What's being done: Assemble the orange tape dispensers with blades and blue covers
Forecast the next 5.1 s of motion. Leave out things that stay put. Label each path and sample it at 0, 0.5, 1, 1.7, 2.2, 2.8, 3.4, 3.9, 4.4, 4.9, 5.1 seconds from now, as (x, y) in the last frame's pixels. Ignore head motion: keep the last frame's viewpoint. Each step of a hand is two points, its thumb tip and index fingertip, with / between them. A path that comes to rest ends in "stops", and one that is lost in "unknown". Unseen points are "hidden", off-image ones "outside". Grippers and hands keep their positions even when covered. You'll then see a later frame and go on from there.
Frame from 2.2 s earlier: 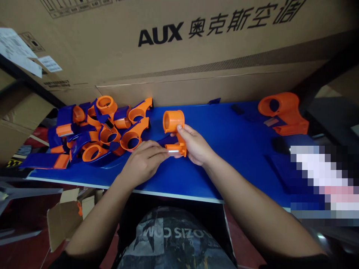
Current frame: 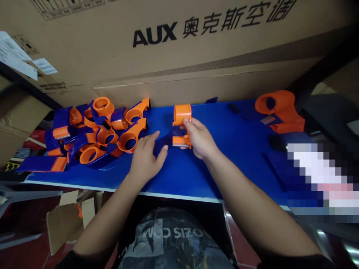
orange tape dispenser body: (182, 123) (188, 121) (193, 138) (191, 108) (192, 136) (191, 134) (175, 127) (173, 130) (172, 130) (173, 129) (175, 129)
thin metal blade: (181, 146) (185, 143) hidden hidden hidden hidden (177, 150) (175, 154) stops
black plastic bar: (234, 108) (234, 108) (234, 108) (234, 108) (234, 108) (245, 86) (166, 145) (169, 149) (174, 151) (174, 151) (170, 148)
left hand: (166, 147)/(161, 131) (165, 147)/(160, 133) (213, 101)/(212, 99) (225, 96)/(224, 100) (216, 116)/(220, 113) (235, 94)/(235, 91) (162, 150)/(166, 138) (164, 152)/(171, 143) (170, 152)/(179, 146) (168, 149)/(173, 146) (166, 148)/(170, 144)
right hand: (182, 118)/(178, 123) (188, 115)/(184, 119) (190, 115)/(188, 119) (191, 116)/(189, 120) (191, 118)/(186, 118) (190, 116)/(187, 118) (178, 122)/(174, 127) (176, 125)/(172, 131) (176, 125)/(173, 134) (178, 123)/(176, 133) (180, 122)/(177, 133)

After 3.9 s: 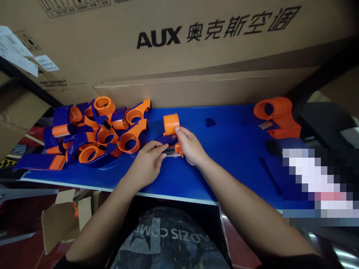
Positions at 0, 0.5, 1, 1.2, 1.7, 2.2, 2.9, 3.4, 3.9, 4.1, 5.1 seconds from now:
black plastic bar: (169, 151) (174, 153) (173, 153) (170, 150) (163, 147) (171, 149) (161, 157) (155, 150) (170, 150) (175, 152) (178, 152)
left hand: (164, 153)/(171, 144) (170, 153)/(179, 148) (168, 151)/(173, 148) (166, 149)/(170, 146) (157, 145)/(158, 142) (165, 150)/(162, 146) (155, 156)/(157, 144) (159, 150)/(154, 140) (170, 149)/(164, 146) (174, 152)/(170, 148) (178, 156)/(181, 145)
right hand: (176, 127)/(172, 133) (176, 127)/(173, 135) (178, 126)/(176, 135) (180, 125)/(177, 135) (181, 123)/(178, 133) (179, 125)/(177, 133) (180, 124)/(177, 133) (180, 124)/(178, 133) (179, 125)/(178, 133) (178, 125)/(177, 134) (180, 125)/(180, 135)

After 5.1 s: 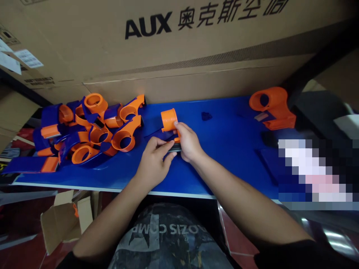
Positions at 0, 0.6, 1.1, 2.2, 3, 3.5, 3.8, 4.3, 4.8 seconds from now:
orange tape dispenser body: (171, 126) (169, 122) (166, 124) (175, 108) (168, 122) stops
small blue end cap: (206, 116) (206, 116) (206, 116) hidden (156, 143) (159, 143) (159, 143) (161, 143) (163, 143)
left hand: (174, 152)/(176, 141) (172, 148)/(172, 136) (175, 148)/(171, 145) (234, 101)/(229, 99) (153, 139)/(155, 135) (159, 140)/(158, 136) (162, 143)/(160, 136) (167, 146)/(162, 136) (164, 147)/(164, 134)
right hand: (175, 120)/(176, 131) (172, 124)/(170, 124) (167, 133)/(168, 127) (175, 121)/(176, 119) (164, 135)/(168, 125) (167, 136)/(169, 125) (167, 136)/(169, 124) (166, 137)/(170, 128) (166, 138)/(169, 127)

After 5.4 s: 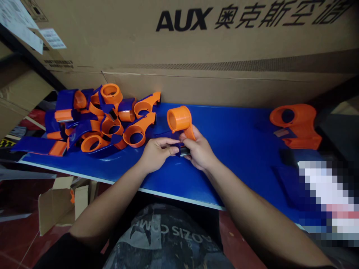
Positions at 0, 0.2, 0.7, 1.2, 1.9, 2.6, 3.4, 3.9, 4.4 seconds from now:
black plastic bar: (185, 151) (185, 150) (190, 146) (187, 148) (186, 150) (187, 150) (186, 151) (188, 150) (191, 147)
left hand: (181, 147)/(180, 141) (183, 143)/(179, 140) (181, 145)/(180, 138) (178, 143)/(176, 139) (180, 143)/(179, 136) (178, 143)/(178, 140) (184, 152)/(184, 137) (185, 152)/(185, 137) (188, 152)/(184, 134)
right hand: (179, 138)/(183, 131) (189, 124)/(186, 131) (189, 124)/(185, 127) (183, 127)/(183, 128) (181, 130)/(182, 128) (182, 130)/(183, 127) (185, 127)/(184, 130) (189, 126)/(183, 129) (194, 122)/(187, 128)

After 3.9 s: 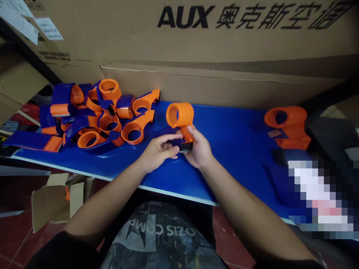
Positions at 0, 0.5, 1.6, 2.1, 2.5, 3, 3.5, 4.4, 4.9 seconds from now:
orange tape dispenser body: (182, 120) (184, 118) (201, 107) (188, 110) (180, 111) (174, 113) (172, 114) (175, 113) (173, 116)
small blue end cap: (176, 144) (178, 142) (207, 117) (197, 118) (191, 120) (188, 125) (188, 130) (197, 132) (188, 132)
curved blue cover: (163, 132) (163, 132) (176, 130) (170, 129) (173, 128) (174, 131) (156, 125) (155, 121) (162, 122)
left hand: (183, 149)/(183, 135) (186, 149)/(182, 132) (171, 141)/(170, 125) (165, 133)/(171, 118) (176, 143)/(166, 112) (169, 142)/(170, 120) (149, 107)/(154, 113) (158, 105)/(161, 109) (168, 107)/(164, 110)
right hand: (188, 123)/(182, 127) (193, 120)/(185, 126) (211, 112)/(196, 119) (202, 114)/(187, 122) (197, 116)/(183, 122) (191, 119)/(181, 122) (188, 123)/(175, 127) (191, 123)/(177, 125) (182, 129)/(176, 126)

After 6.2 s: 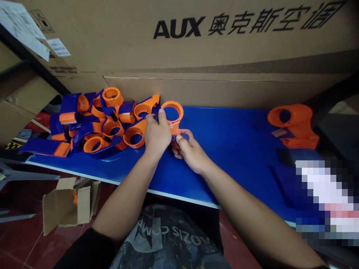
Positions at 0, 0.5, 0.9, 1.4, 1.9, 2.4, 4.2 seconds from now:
orange tape dispenser body: (172, 121) (178, 120) (176, 121) (171, 124) (168, 127) (162, 114) (137, 107)
small blue end cap: (184, 138) hidden hidden hidden hidden (169, 137) hidden
curved blue cover: (167, 128) (165, 117) (167, 123) (164, 133) (162, 133) (152, 118) (135, 95)
orange tape dispenser body: (293, 125) (293, 125) (293, 125) (293, 125) (293, 125) (293, 125) (267, 119)
left hand: (164, 107)/(159, 113) (166, 109)/(162, 111) (166, 108)/(163, 113) (163, 114)/(159, 114) (161, 117)/(156, 113) (157, 115)/(146, 105) (171, 156)/(173, 159)

